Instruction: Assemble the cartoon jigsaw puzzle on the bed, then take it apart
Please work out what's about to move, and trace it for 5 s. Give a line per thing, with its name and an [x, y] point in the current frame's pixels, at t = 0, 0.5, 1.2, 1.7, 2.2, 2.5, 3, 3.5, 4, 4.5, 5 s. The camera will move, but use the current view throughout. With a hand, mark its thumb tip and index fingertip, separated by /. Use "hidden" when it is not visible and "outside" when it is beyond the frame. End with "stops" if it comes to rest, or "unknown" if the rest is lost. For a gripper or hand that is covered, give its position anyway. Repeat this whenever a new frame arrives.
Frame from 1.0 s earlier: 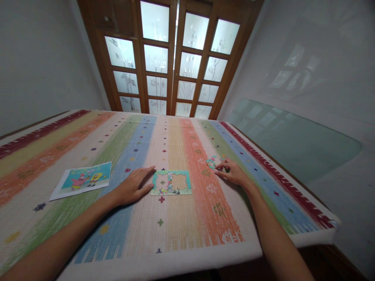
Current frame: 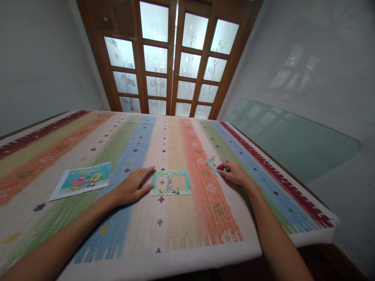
small turquoise jigsaw piece: [217, 169] [202, 169] [171, 174] stops
small blue-green jigsaw piece: hidden hidden hidden hidden hidden hidden hidden [215, 166] [214, 167] [185, 177] [172, 184]
left hand: [151, 184]/[156, 170] [152, 185]/[156, 170] [152, 185]/[156, 170] [152, 185]/[156, 170] [152, 185]/[156, 170] [152, 185]/[155, 171] [151, 185]/[154, 166] [152, 185]/[153, 166] [152, 185]/[153, 184] stops
right hand: [218, 171]/[217, 171] [202, 170]/[204, 171] [172, 175]/[170, 176] [172, 179]/[172, 178] [176, 174]/[172, 175] [202, 156]/[196, 156] [222, 161]/[217, 161] [214, 166]/[214, 167] [214, 168]/[215, 167] [186, 176]/[185, 175] [173, 187]/[171, 185]

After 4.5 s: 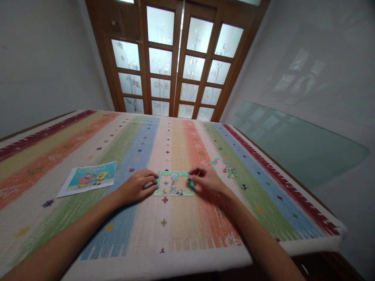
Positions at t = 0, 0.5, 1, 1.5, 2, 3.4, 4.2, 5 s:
small blue-green jigsaw piece: [189, 178] [176, 185] stops
right hand: [190, 178]/[189, 177] [177, 188]/[175, 186] [176, 187]/[175, 189] [177, 191]/[176, 190] [211, 165]/[208, 166] [226, 174]/[223, 172] [226, 171]/[224, 171] [240, 174]/[233, 171]

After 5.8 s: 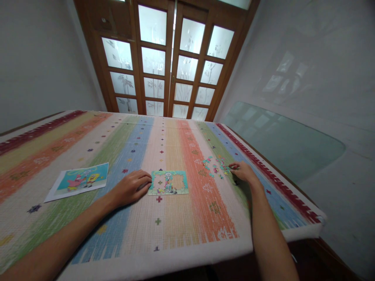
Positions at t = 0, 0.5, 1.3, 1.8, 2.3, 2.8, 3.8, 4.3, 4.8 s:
small teal patterned jigsaw piece: [230, 169] [229, 172] [232, 168] [230, 174] [228, 173] [223, 168] [170, 180] stops
right hand: [233, 171]/[228, 168] [231, 172]/[228, 170] [236, 171]/[229, 169] [232, 176]/[231, 174] [230, 176]/[228, 173] [223, 170]/[225, 169] [172, 182]/[170, 183] stops

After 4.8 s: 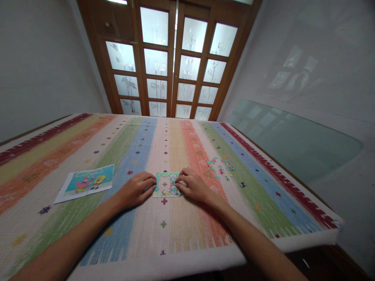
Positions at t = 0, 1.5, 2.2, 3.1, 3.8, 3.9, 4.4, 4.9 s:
small multicolored jigsaw piece: hidden hidden hidden [201, 165] [179, 182] stops
right hand: [177, 184]/[175, 185] [179, 191]/[174, 189] [203, 169]/[202, 171] [201, 165]/[204, 167] [181, 182]/[178, 183] stops

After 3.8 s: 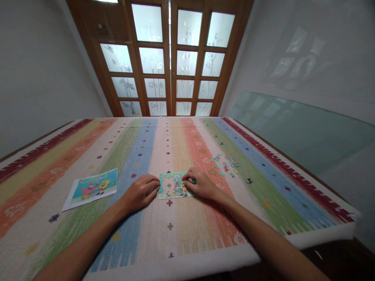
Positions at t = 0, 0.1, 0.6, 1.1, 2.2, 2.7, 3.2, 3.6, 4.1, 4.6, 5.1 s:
small yellow jigsaw piece: hidden hidden hidden hidden [227, 167] [225, 166] [190, 179] [186, 182] [187, 183] [184, 186] [184, 187]
right hand: [185, 182]/[182, 183] [184, 184]/[182, 184] [183, 186]/[183, 185] [183, 184]/[181, 184] [226, 167]/[228, 172] [224, 168]/[225, 169] [190, 179]/[190, 181] [187, 182]/[187, 183] [188, 185]/[186, 183] [184, 187]/[185, 189] [184, 189]/[185, 190]

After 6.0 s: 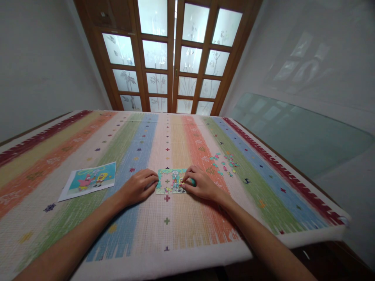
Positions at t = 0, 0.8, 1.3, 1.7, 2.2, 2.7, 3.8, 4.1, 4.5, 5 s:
small aqua jigsaw piece: hidden hidden hidden hidden [233, 160] [237, 159] [205, 171] [190, 184] stops
right hand: [183, 185]/[184, 184] [183, 184]/[182, 186] [204, 165]/[196, 166] [251, 153]/[243, 152] [232, 160]/[231, 160] [238, 162]/[233, 160] [206, 171]/[204, 171] [191, 184]/[189, 185] [191, 185]/[189, 186] [205, 170]/[204, 171]

